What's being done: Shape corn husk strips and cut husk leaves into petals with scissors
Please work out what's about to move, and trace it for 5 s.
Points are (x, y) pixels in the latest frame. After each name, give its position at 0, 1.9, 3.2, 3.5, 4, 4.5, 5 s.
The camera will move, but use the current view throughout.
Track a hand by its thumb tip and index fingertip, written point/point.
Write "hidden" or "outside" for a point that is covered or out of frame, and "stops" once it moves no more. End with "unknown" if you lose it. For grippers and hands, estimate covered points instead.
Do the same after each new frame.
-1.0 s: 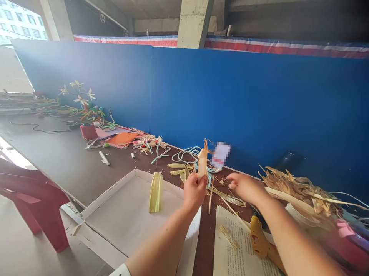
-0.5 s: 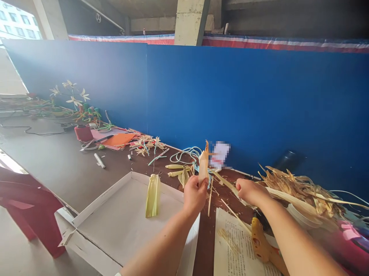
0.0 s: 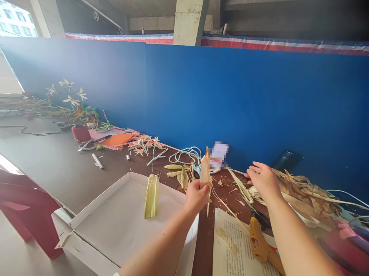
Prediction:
pale corn husk leaf with orange tip: (205, 170) (215, 183) (212, 176) (214, 172) (210, 171) (192, 163) (193, 162)
black-handled scissors: (258, 215) (257, 211) (231, 197) (236, 198) (233, 199) (219, 203) (214, 208)
left hand: (210, 184)/(209, 188) (215, 194)/(212, 197) (216, 186)/(212, 186) (222, 196)/(215, 197) (219, 192)/(214, 195) (205, 179)/(201, 183) (204, 180)/(201, 183)

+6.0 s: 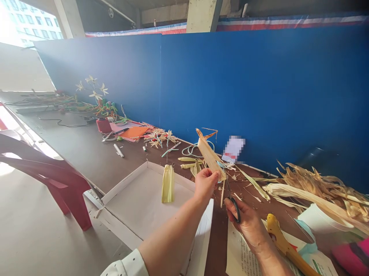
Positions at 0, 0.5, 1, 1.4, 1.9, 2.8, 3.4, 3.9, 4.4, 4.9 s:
pale corn husk leaf with orange tip: (209, 156) (210, 156) (214, 153) (221, 156) (219, 158) (225, 161) (224, 161) (229, 163) stops
left hand: (221, 170)/(216, 176) (220, 168)/(214, 176) (222, 170)/(218, 176) (224, 174)/(222, 179) (225, 172)/(218, 180) (228, 175)/(221, 182) (227, 174)/(220, 182) (232, 179)/(223, 185) (232, 179)/(223, 186) unknown
right hand: (225, 202)/(229, 212) (223, 204)/(230, 216) (226, 202)/(228, 214) (228, 199)/(231, 214) (227, 201)/(231, 213) (228, 200)/(234, 215) (227, 202)/(234, 213) (229, 199)/(236, 214) stops

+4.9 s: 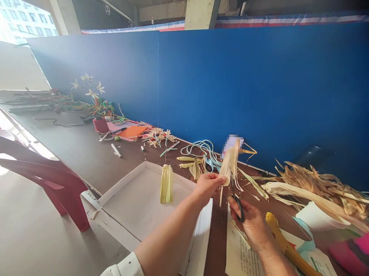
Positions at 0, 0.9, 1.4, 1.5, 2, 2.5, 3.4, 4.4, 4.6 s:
pale corn husk leaf with orange tip: (229, 163) (233, 165) (235, 166) (236, 166) (237, 166) (236, 167) (240, 170) (242, 170) (240, 173)
black-handled scissors: (235, 197) (236, 196) (237, 196) (236, 196) (237, 196) (237, 195) (238, 195) (243, 194) (243, 194)
right hand: (228, 198)/(235, 214) (230, 196)/(236, 214) (230, 199)/(234, 212) (230, 199)/(234, 212) (230, 197)/(236, 212) (230, 199)/(236, 212) (231, 196)/(237, 212) (235, 196)/(239, 208) (235, 194)/(239, 206)

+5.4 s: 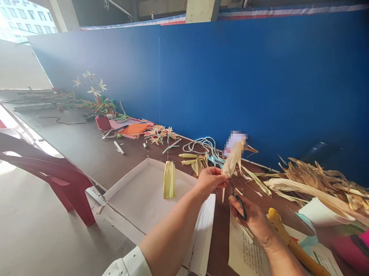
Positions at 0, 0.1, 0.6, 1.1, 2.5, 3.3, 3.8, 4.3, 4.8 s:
pale corn husk leaf with orange tip: (232, 161) (233, 160) (231, 160) (229, 158) (221, 153) (219, 155) stops
left hand: (232, 176)/(225, 175) (232, 176)/(225, 175) (232, 175)/(224, 176) (232, 174)/(224, 177) (231, 173)/(222, 175) stops

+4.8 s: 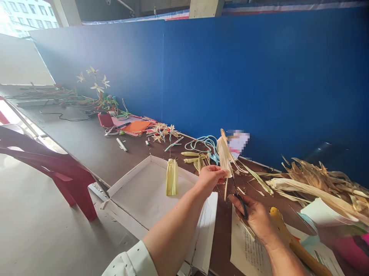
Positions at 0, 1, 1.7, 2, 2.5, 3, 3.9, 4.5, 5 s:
pale corn husk leaf with orange tip: (224, 155) (224, 158) (226, 159) (223, 161) (224, 164) (224, 164) (224, 161) stops

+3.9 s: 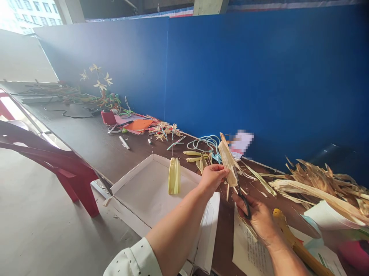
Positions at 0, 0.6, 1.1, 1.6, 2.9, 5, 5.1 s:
pale corn husk leaf with orange tip: (228, 161) (228, 159) (228, 160) (228, 160) (228, 162) (213, 152) (213, 152)

